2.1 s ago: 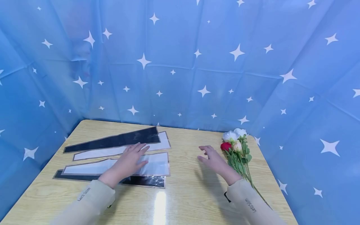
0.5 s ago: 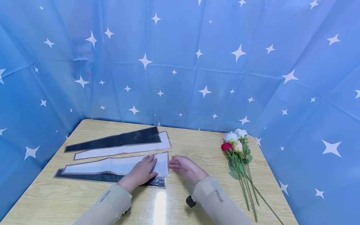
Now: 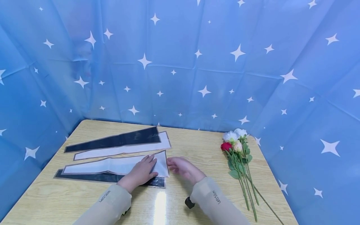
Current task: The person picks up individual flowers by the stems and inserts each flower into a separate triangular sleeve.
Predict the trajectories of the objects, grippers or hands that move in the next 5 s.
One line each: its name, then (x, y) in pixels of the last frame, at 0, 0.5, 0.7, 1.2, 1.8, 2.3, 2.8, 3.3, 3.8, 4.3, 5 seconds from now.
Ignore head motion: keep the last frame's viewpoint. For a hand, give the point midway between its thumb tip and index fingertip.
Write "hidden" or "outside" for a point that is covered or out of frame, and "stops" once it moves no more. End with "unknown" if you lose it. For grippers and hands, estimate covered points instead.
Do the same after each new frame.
left hand: (162, 167) (165, 165) (167, 163) stops

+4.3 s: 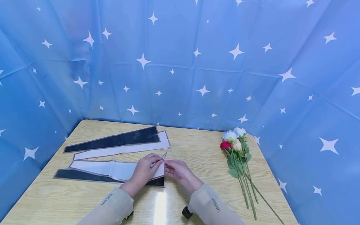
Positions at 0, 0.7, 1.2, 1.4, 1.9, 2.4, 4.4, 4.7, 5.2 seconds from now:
large white flower with stem: (237, 163) (237, 163) (237, 163) (237, 163) (237, 163) (237, 163) hidden (236, 160) (234, 154)

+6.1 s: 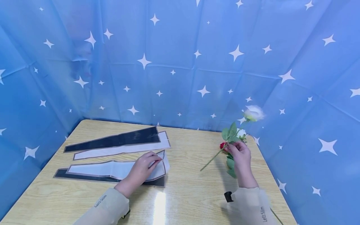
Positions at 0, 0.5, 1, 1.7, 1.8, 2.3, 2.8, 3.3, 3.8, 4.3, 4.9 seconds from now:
large white flower with stem: (228, 142) (224, 144) (214, 147) (201, 151) (200, 151) (194, 152) (194, 152) (187, 153) (185, 154) (182, 155) (179, 158)
right hand: (234, 143) (229, 144) (219, 148) (204, 152) (202, 153) (199, 154) (197, 153) (192, 155) (196, 152) stops

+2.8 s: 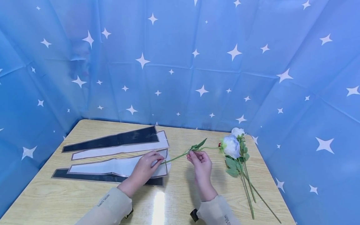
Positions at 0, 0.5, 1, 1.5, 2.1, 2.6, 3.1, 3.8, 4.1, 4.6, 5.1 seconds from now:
large white flower with stem: (193, 151) (186, 153) (183, 153) (180, 154) (178, 157) (176, 157) (170, 159) (168, 160) (164, 160) (163, 160) (158, 162)
right hand: (196, 153) (190, 154) (194, 151) (193, 153) (194, 153) (195, 154) (187, 156) (189, 157) (184, 158) (186, 157) (180, 159)

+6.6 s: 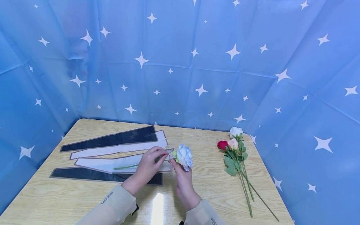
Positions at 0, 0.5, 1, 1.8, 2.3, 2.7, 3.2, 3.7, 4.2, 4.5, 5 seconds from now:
large white flower with stem: (151, 162) (148, 163) (147, 161) (143, 161) (139, 163) (136, 163) (135, 163) (131, 164) stops

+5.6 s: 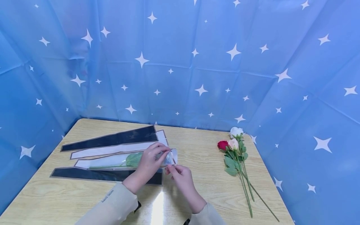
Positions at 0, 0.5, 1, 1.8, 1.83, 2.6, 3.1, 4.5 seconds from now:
white triangular flower sleeve: (127, 161) (128, 161) (130, 161) (137, 156) (138, 156) (157, 153) (171, 150) (188, 168)
large white flower with stem: (129, 164) (131, 164) (134, 163) (140, 159) (141, 159) (159, 153) (174, 147) (190, 161)
left hand: (174, 151) (171, 149) (152, 148) (151, 146) (152, 146) (162, 142) (166, 153) (181, 179)
right hand: (172, 168) (173, 167) (175, 168) (177, 161) (176, 161) (177, 149) (193, 137) (205, 149)

